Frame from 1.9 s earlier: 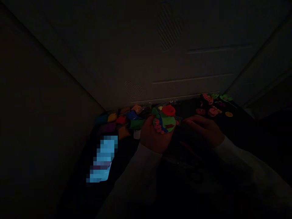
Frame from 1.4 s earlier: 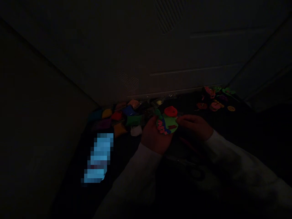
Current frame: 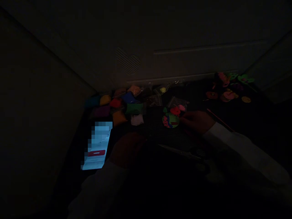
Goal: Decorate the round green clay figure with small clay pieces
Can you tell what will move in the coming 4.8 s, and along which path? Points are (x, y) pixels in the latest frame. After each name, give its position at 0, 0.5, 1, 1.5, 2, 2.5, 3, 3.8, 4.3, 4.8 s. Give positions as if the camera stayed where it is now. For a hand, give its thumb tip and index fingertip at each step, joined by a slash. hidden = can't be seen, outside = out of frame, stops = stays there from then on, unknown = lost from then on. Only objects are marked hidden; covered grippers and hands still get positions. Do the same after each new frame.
left hand: (146, 142)/(147, 141) (164, 141)/(162, 141) (171, 144)/(170, 146) (170, 143)/(170, 146) (170, 143)/(170, 145) (171, 143)/(171, 145) (170, 143)/(170, 145) (169, 141)/(169, 144) (166, 138)/(165, 140) (166, 138)/(164, 140)
right hand: (180, 119)/(181, 120) (176, 137)/(172, 135) (177, 145)/(175, 141) (176, 145)/(175, 142) (175, 145)/(174, 142) (176, 144)/(174, 143) (176, 146)/(174, 144) (176, 145)/(174, 142) (179, 143)/(177, 141) (182, 138)/(176, 135)

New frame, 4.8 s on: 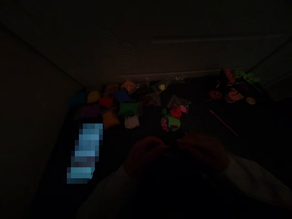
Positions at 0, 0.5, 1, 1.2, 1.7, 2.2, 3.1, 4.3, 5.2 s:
tiny clay strip: (167, 147) (168, 147) (171, 148) (171, 148) hidden hidden (173, 142) hidden hidden
left hand: (166, 146)/(164, 147) (167, 147)/(165, 147) (169, 149)/(169, 150) (168, 148)/(167, 149) (168, 148)/(166, 148) (167, 147)/(166, 149) (168, 149)/(170, 144) (172, 149)/(172, 145) (149, 152)/(149, 144)
right hand: (185, 148)/(178, 144) (179, 152)/(177, 149) (176, 155)/(174, 151) (176, 154)/(174, 151) (183, 154)/(183, 152) (187, 142)/(179, 135) (177, 142)/(176, 141) (185, 148)/(173, 135) (211, 155)/(205, 146)

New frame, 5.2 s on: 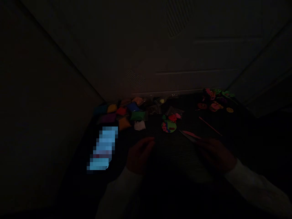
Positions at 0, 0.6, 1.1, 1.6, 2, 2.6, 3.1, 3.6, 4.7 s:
black-handled scissors: (195, 142) (209, 141) stops
flat pink sculpting knife: (193, 136) (204, 133) stops
tiny clay strip: hidden (174, 141) (169, 150) (170, 154) (170, 155) (168, 160) (168, 154) (167, 157) (167, 151)
left hand: (153, 143)/(153, 139) (171, 154)/(173, 140) (156, 148)/(155, 135) (153, 145)/(152, 136) (153, 145)/(153, 138) stops
right hand: (201, 150)/(196, 143) (181, 146)/(178, 141) (176, 161)/(169, 150) (172, 166)/(168, 152) (173, 167)/(169, 152) (172, 172)/(166, 157) (172, 169)/(167, 153) (171, 170)/(165, 153) (168, 154)/(169, 148)

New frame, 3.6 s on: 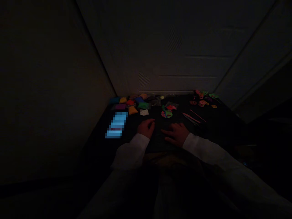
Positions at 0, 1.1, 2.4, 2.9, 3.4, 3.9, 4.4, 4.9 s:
right hand: (166, 139)/(162, 130) (165, 130)/(165, 128) (164, 136)/(161, 129) (163, 136)/(161, 127) (163, 137)/(160, 128) (165, 130)/(164, 124) stops

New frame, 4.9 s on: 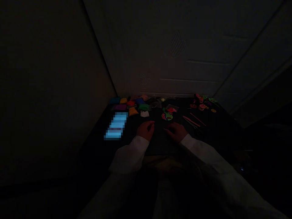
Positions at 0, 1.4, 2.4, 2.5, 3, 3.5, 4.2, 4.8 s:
right hand: (166, 130)/(166, 128) (167, 140)/(163, 131) (167, 132)/(167, 128) (165, 131)/(166, 129) (165, 129)/(166, 129) (167, 137)/(165, 128) (164, 139)/(162, 131) (164, 138)/(162, 130)

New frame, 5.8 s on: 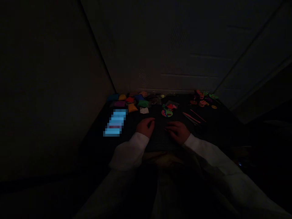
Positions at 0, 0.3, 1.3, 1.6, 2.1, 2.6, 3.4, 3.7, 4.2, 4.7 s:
tiny clay strip: (166, 128) (166, 129) (166, 129) (166, 129) (169, 125) (171, 125) (168, 127) (169, 128) (168, 129) (166, 129)
left hand: (154, 122)/(155, 119) (154, 122)/(155, 119) (154, 122)/(155, 119) (154, 122)/(154, 119) (154, 122)/(154, 119) (154, 123)/(155, 120) (166, 130)/(167, 128) (168, 130)/(168, 129) (166, 130)/(166, 128) (153, 124)/(153, 123)
right hand: (170, 132)/(166, 128) (170, 136)/(165, 129) (170, 137)/(165, 130) (170, 137)/(165, 130) (171, 132)/(168, 126) (172, 126)/(171, 125) (172, 131)/(170, 128) (171, 132)/(169, 129) (172, 131)/(171, 129) (169, 130)/(168, 130)

